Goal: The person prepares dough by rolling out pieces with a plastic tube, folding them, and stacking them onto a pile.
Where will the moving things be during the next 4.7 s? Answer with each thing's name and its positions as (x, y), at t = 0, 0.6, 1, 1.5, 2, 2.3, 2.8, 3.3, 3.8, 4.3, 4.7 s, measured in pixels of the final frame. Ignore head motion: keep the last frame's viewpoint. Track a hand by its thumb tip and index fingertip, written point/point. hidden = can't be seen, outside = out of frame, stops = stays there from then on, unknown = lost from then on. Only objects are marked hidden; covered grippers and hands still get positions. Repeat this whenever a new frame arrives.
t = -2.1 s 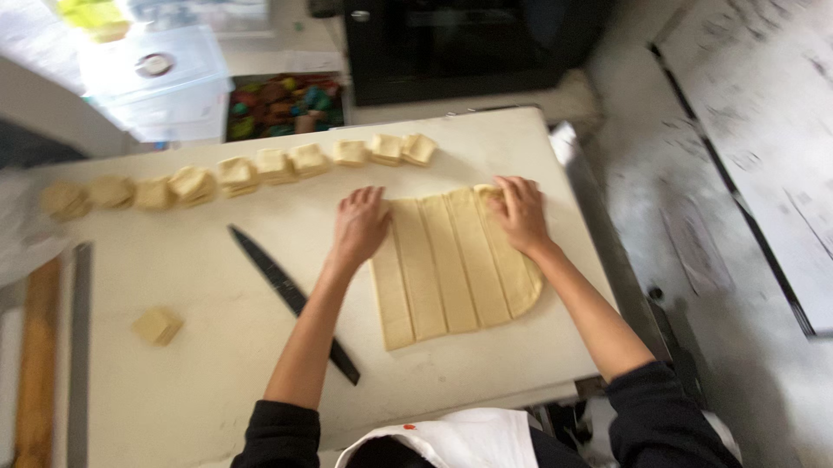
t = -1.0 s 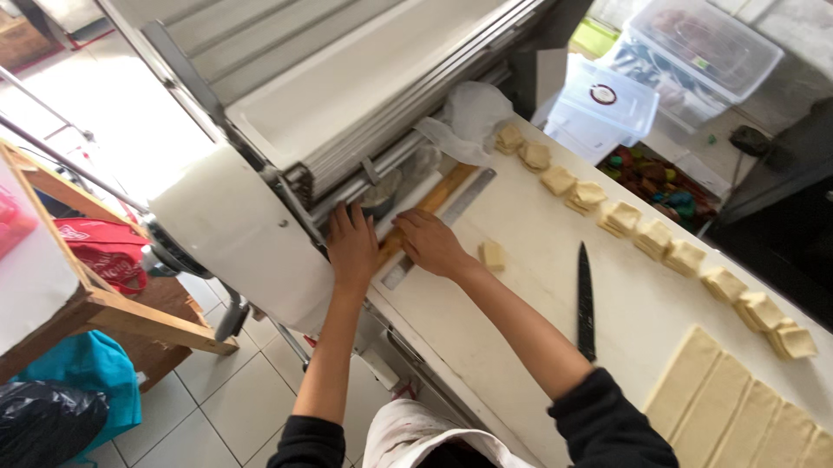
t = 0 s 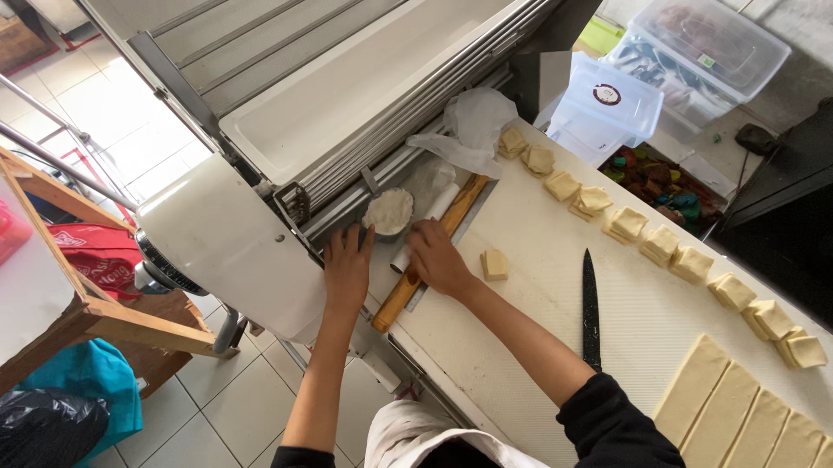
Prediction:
left hand: (361, 255)/(370, 228) (358, 278)/(351, 246) (351, 280)/(349, 266) (500, 296)/(505, 285) (565, 308)/(568, 300) (560, 304)/(563, 295) (562, 304)/(564, 296) (561, 303)/(563, 296) (564, 311)/(569, 305) (517, 303)/(522, 295) (497, 299)/(500, 291)
right hand: (407, 252)/(406, 239) (388, 228)/(381, 216) (395, 210)/(397, 207) (717, 347)/(716, 345) (813, 436)/(807, 438) outside outside outside (640, 373)/(684, 355) outside outside/(723, 458)

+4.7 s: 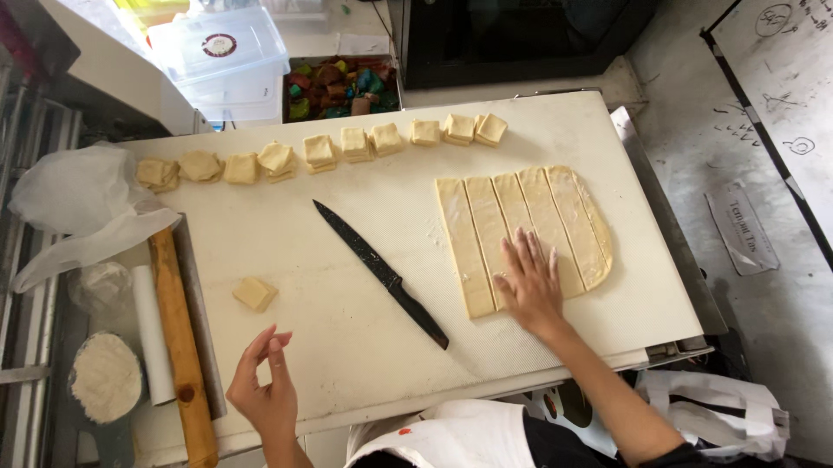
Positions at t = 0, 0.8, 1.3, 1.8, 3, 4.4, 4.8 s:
dough strip with rounded edge: (582, 227) (582, 227) (582, 227) (582, 227) (582, 227) (587, 233) (641, 212)
left hand: (276, 338)/(273, 327) outside (226, 418)/(225, 405) (345, 326)/(348, 315) (368, 314)/(368, 305) (334, 320)/(334, 313) (334, 317)/(334, 308)
right hand: (496, 276)/(507, 239) (153, 388)/(131, 375) (208, 302)/(204, 296) (532, 206)/(525, 195) (450, 231)/(470, 186) (559, 167)/(575, 170) (663, 184)/(680, 180)

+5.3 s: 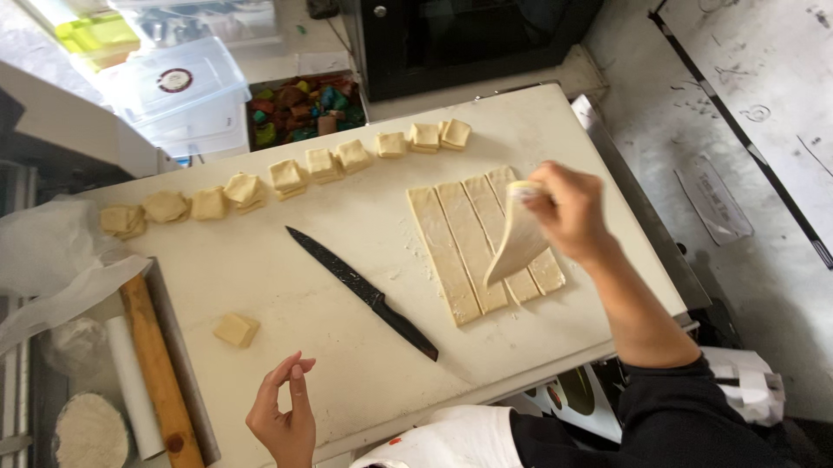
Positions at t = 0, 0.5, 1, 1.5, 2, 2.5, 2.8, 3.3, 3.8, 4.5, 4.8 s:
dough strip with rounded edge: (518, 237) (453, 252) (474, 264) (443, 258) (440, 247) stops
straight dough strip: (547, 269) (547, 269) (547, 269) (547, 269) (527, 244) (537, 240) (590, 266) (498, 248) (495, 250) (485, 246) (472, 248)
left hand: (297, 364)/(296, 355) (284, 374)/(283, 365) (297, 367)/(296, 358) (287, 370)/(285, 360) (290, 363)/(289, 353) (293, 357)/(292, 346) (298, 353)/(297, 343) (287, 364)/(285, 354) (288, 362)/(286, 353) (498, 281)/(494, 264) (501, 304)/(478, 283)
right hand: (516, 197)/(528, 190) (401, 194)/(424, 192) (472, 249)/(489, 241) (403, 195)/(425, 195) (486, 178)/(480, 170) (529, 192)/(547, 195) (644, 260)/(640, 237) (449, 178)/(471, 179) (457, 183)/(481, 186) (443, 158)/(466, 162) (424, 177)/(447, 182)

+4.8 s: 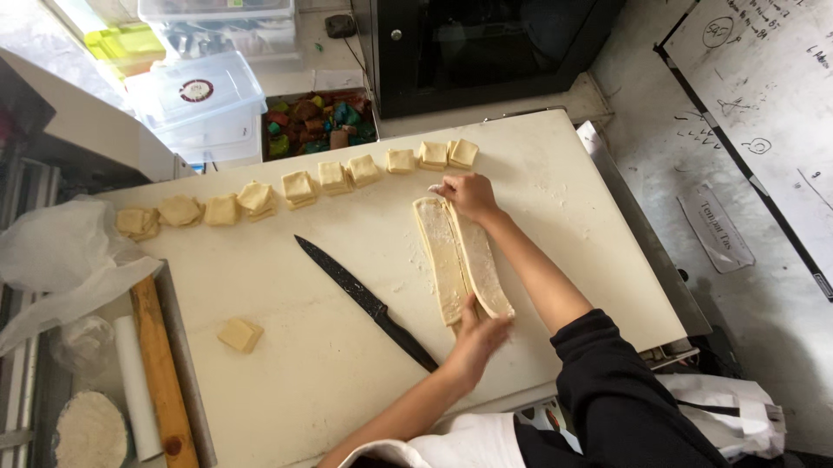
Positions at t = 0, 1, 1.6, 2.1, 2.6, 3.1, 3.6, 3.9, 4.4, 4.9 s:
dough strip with rounded edge: (442, 260) (438, 252) (435, 246) (440, 252) (439, 254) (438, 250) (441, 244) (441, 245) (543, 294) (581, 245)
straight dough strip: (478, 260) (486, 260) (488, 255) (481, 256) (485, 262) (487, 255) (494, 252) (492, 250) (646, 278) (796, 217)
straight dough strip: hidden (466, 325) (469, 297) (470, 314) (463, 327) (463, 327) (460, 314) (475, 312) (610, 358) (610, 300)
left hand: (503, 318)/(481, 297) (466, 296)/(452, 288) (447, 286)/(463, 285) (451, 311)/(471, 313) (449, 301)/(457, 298) (445, 292)/(444, 287) (433, 283)/(448, 287) (432, 282)/(455, 288) (476, 255)/(519, 257) (559, 190)/(569, 197)
right hand: (431, 191)/(453, 197) (487, 271)/(492, 265) (490, 269)/(484, 276) (483, 284)/(480, 287) (485, 295)/(494, 292) (480, 295)/(481, 291) (472, 289)/(491, 283) (476, 293)/(499, 278) (603, 333)/(605, 307) (617, 280)/(630, 262)

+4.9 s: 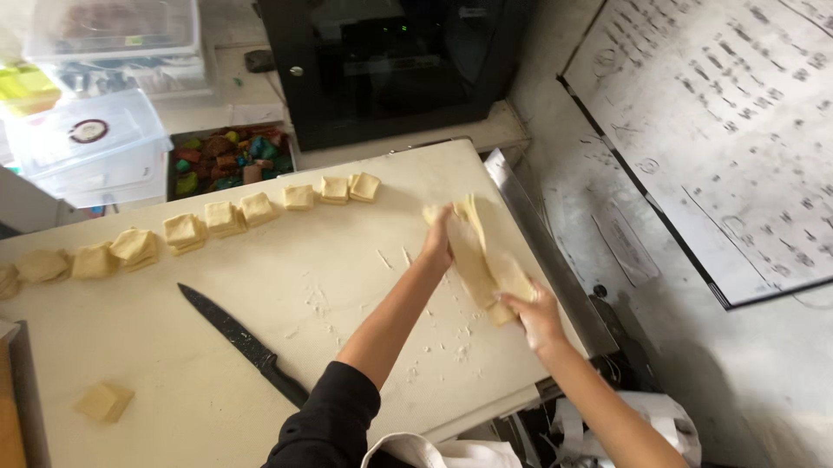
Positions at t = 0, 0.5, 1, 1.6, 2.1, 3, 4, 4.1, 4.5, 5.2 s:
dough strip with rounded edge: (469, 260) (439, 263) stops
straight dough strip: (502, 254) (157, 403) stops
straight dough strip: (501, 313) (489, 341) stops
translucent plastic sheet: outside outside outside outside outside outside outside outside (281, 283) (570, 306)
left hand: (449, 206)/(464, 210) (420, 206)/(403, 204) outside outside (31, 447)/outside (68, 410)/(17, 385) outside outside (317, 262)/(293, 241) (453, 228)/(439, 231)
right hand: (498, 295)/(517, 273) (522, 293)/(548, 266) (451, 265)/(453, 221) (427, 268)/(441, 221) (241, 397)/(238, 349) (401, 276)/(418, 234) (432, 268)/(450, 236) (415, 265)/(436, 232) (439, 251)/(405, 206) (649, 236)/(638, 234)

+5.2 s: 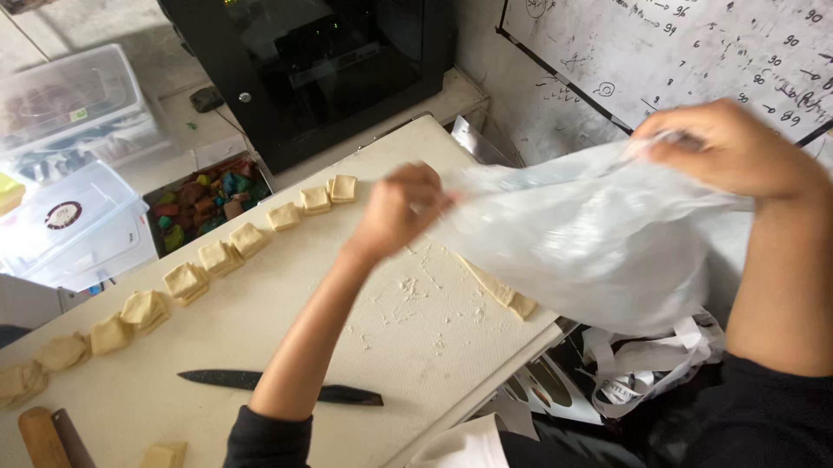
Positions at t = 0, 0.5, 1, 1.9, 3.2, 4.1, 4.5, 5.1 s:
translucent plastic sheet: (586, 241) (557, 152) (478, 237) (514, 242) (458, 207) (457, 213) (460, 198) (364, 255)
left hand: (458, 199)/(445, 206) (431, 168)/(408, 141) (396, 222)/(369, 227) (422, 163)/(423, 170) (490, 198)/(463, 197) (487, 204)/(487, 187) (507, 236)/(514, 201) outside
right hand: (643, 156)/(633, 157) (750, 131)/(759, 135) (554, 381)/(556, 347) (612, 274)/(607, 252) (561, 263)/(580, 233) (479, 261)/(496, 210) (483, 260)/(487, 211) outside

